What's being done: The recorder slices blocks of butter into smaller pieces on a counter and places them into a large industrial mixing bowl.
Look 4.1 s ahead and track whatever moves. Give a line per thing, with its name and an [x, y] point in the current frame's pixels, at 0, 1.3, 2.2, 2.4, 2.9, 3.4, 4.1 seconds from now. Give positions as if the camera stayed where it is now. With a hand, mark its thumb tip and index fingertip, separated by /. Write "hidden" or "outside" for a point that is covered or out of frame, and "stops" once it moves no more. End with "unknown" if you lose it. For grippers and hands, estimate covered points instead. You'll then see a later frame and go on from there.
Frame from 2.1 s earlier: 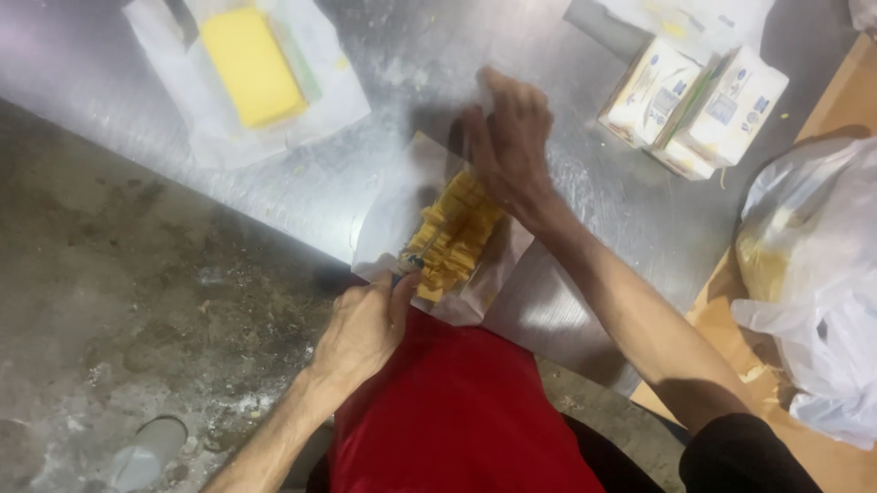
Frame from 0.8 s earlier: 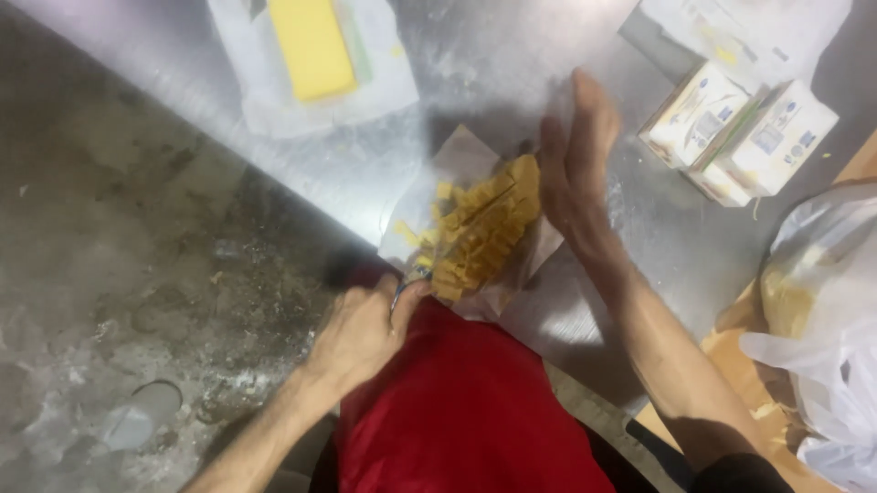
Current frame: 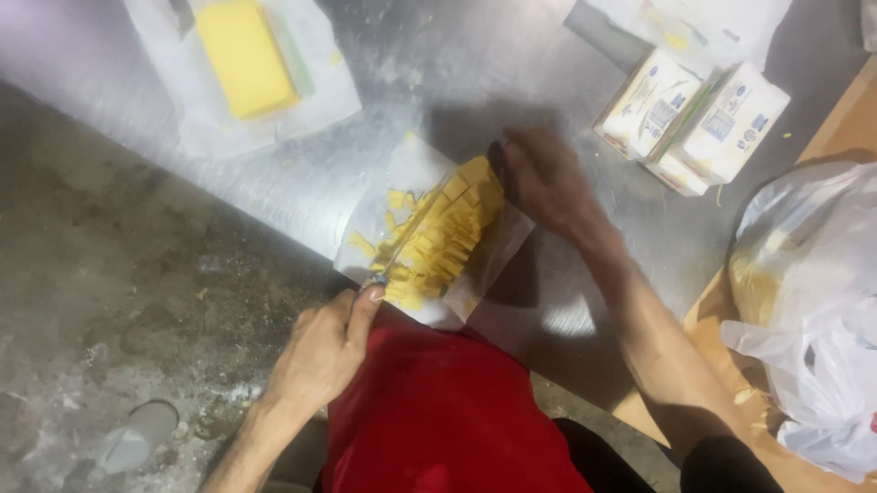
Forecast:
blue-handled knife: [388, 266] [383, 263] [364, 301] [374, 300] [366, 246] [372, 239] [165, 97]
chopped butter on paper wrapper: [438, 236] [419, 254] [394, 246] [415, 244] [440, 256] [572, 283] [585, 281]
butter block on paper wrapper: [245, 58] [245, 58] [245, 58] [245, 58] [245, 58] [245, 58] [272, 90]
left hand: [372, 291]/[368, 322] [361, 275]/[387, 327] [358, 323]/[337, 313] [352, 333]/[328, 314] [351, 289]/[330, 288] [360, 286]/[343, 264] [152, 153]/[158, 141]
right hand: [517, 145]/[515, 126] [410, 280]/[406, 252] [403, 274]/[414, 228] [468, 258]/[449, 239] [526, 258]/[526, 245] [652, 321]/[662, 315] [357, 138]/[379, 132]

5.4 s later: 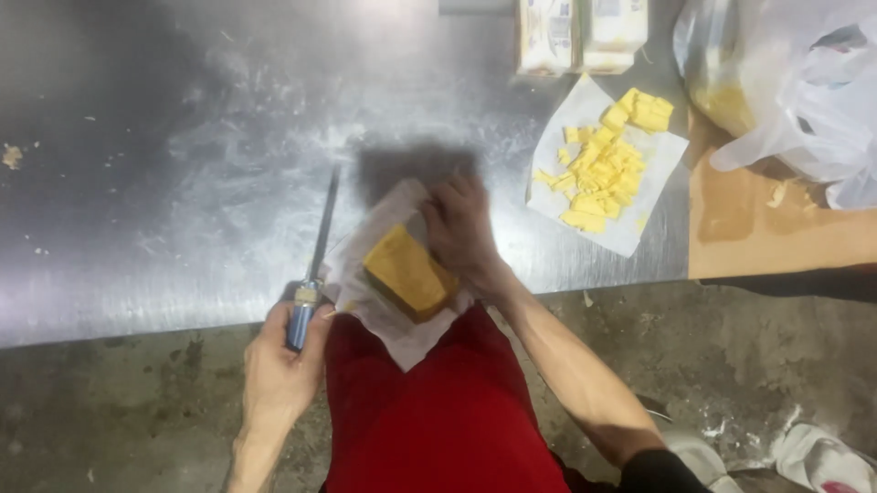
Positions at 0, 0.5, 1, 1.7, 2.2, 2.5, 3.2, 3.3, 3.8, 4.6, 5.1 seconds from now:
blue-handled knife: [312, 277] [298, 321] [312, 291] [347, 296] [375, 284] [375, 281] [382, 287] [393, 290] stops
chopped butter on paper wrapper: [606, 164] [628, 166] [621, 187] [599, 184] [601, 154] stops
butter block on paper wrapper: [407, 271] [420, 252] stops
left hand: [321, 317]/[314, 327] [327, 354]/[319, 362] [335, 322]/[318, 332] [364, 328]/[360, 323] [371, 317]/[376, 322] [382, 310]/[382, 326] [395, 317]/[387, 325] [393, 318]/[383, 322] [408, 311]/[383, 318] [412, 317]/[396, 312] [399, 310]/[392, 320]
right hand: [425, 206]/[427, 205] [632, 110]/[647, 93] [679, 114]/[665, 132] [641, 166]/[651, 139] [345, 139]/[337, 125] [341, 153]/[327, 135] [337, 163]/[314, 116] [338, 159]/[313, 117] [343, 160]/[319, 120] [347, 162]/[317, 126] [350, 166]/[321, 122]

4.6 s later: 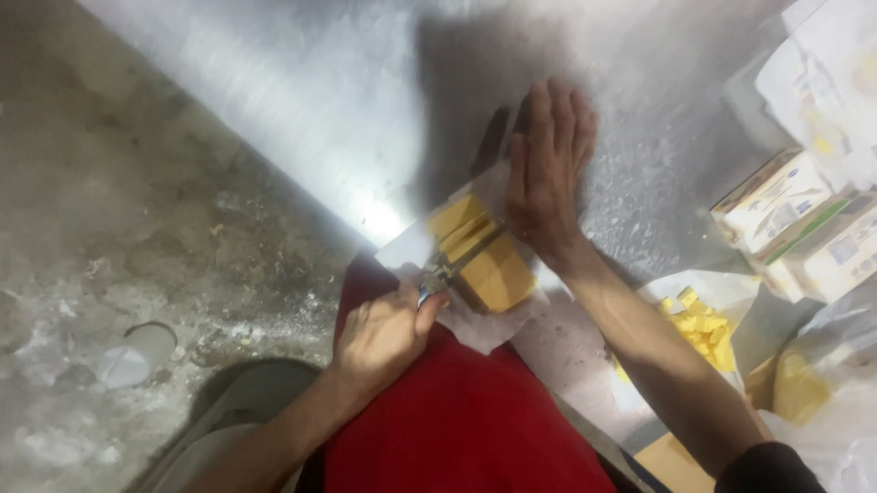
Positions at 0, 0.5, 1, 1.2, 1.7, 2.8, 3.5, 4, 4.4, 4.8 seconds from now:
blue-handled knife: [447, 271] [444, 269] [453, 274] [453, 272] [456, 281] [456, 284] [455, 281] [458, 281] [462, 295] [461, 288]
left hand: [429, 306]/[419, 288] [431, 297]/[411, 292] [439, 303]/[414, 277] [440, 297]/[413, 271] [439, 311]/[414, 309] [438, 310]/[412, 306] [446, 295]/[426, 296] [441, 313]/[411, 317] [450, 325]/[424, 300] [450, 321]/[427, 313]
right hand: [521, 146]/[536, 93] [517, 148]/[542, 94] [522, 153]/[538, 101] [524, 155]/[539, 102] [535, 161]/[560, 109] [532, 166]/[554, 116] [536, 172]/[554, 121] [534, 180]/[559, 129] [540, 184]/[554, 133] [535, 187]/[557, 141]

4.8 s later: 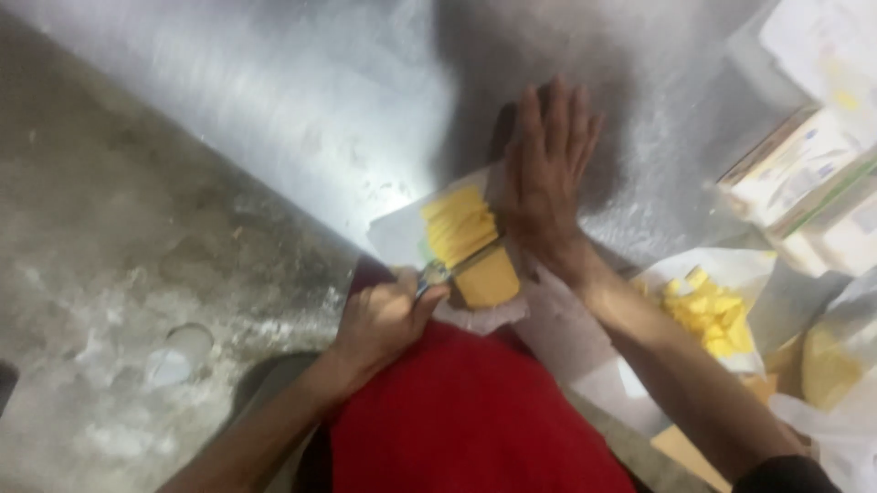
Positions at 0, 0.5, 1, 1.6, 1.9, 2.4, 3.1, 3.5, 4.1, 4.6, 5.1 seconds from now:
blue-handled knife: [445, 273] [449, 284] [452, 287] [449, 292] [456, 279] [456, 279] [460, 270] [462, 259] [461, 281] [464, 281] [457, 267]
left hand: [436, 306]/[418, 300] [435, 310]/[413, 310] [443, 311]/[413, 321] [448, 307]/[419, 313] [440, 308]/[422, 305] [435, 300]/[416, 296] [441, 294]/[430, 273] [450, 297]/[439, 278] [443, 303]/[420, 305] [454, 309]/[423, 311] [452, 296]/[440, 290]
right hand: [514, 163]/[528, 112] [520, 165]/[529, 112] [517, 174]/[512, 125] [529, 179]/[521, 134] [529, 168]/[536, 124] [541, 167]/[552, 118] [546, 159]/[542, 119] [546, 167]/[548, 113] [555, 178]/[568, 126] [550, 181]/[551, 137] [544, 177]/[543, 128]

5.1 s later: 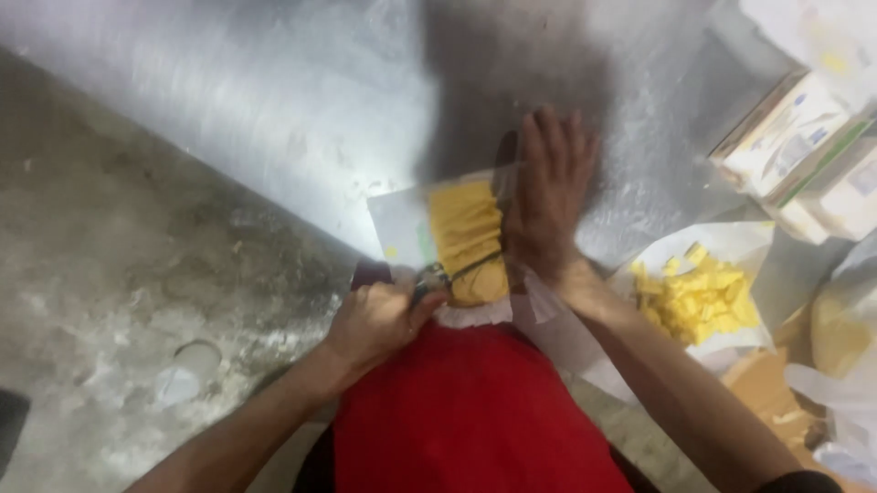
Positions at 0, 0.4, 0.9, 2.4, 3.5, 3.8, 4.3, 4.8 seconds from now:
blue-handled knife: [445, 278] [456, 287] [457, 291] [451, 287] [444, 326] [424, 308] [424, 301] [441, 317]
left hand: [442, 308]/[432, 300] [430, 315]/[407, 319] [445, 317]/[430, 296] [434, 313]/[408, 328] [421, 346]/[395, 350] [403, 337]/[388, 337] [402, 333]/[382, 346] [424, 342]/[394, 341]
right hand: [528, 183]/[523, 135] [540, 188]/[553, 138] [533, 189]/[539, 143] [528, 185]/[532, 146] [575, 251]/[598, 209] [548, 303]/[582, 275] [495, 315]/[516, 328] [510, 315]/[538, 319]

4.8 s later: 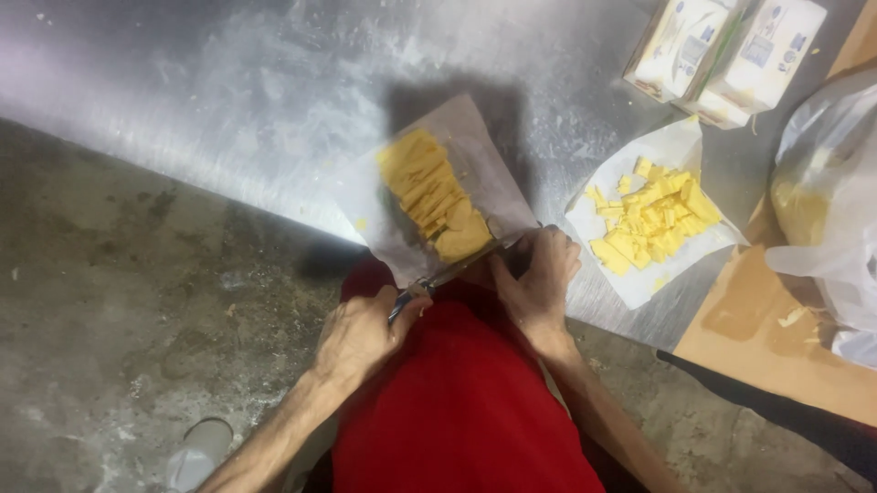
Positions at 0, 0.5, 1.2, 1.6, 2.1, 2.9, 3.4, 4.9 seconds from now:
blue-handled knife: [430, 282] [427, 285] [430, 264] [433, 267] [431, 283] [430, 255] [433, 258] [407, 298]
left hand: [419, 309]/[391, 320] [416, 306]/[394, 326] [410, 286]/[396, 308] [415, 295]/[405, 281] [423, 287]/[396, 297] [420, 283]/[400, 291] [415, 282]/[401, 289] [396, 329]/[395, 340]
right hand: [494, 258]/[520, 251] [516, 257]/[536, 246] [495, 132]/[495, 128] [488, 140]/[489, 114] [483, 149]/[490, 112] [473, 129]/[467, 100] [474, 123]/[480, 82] [485, 140]/[482, 110]

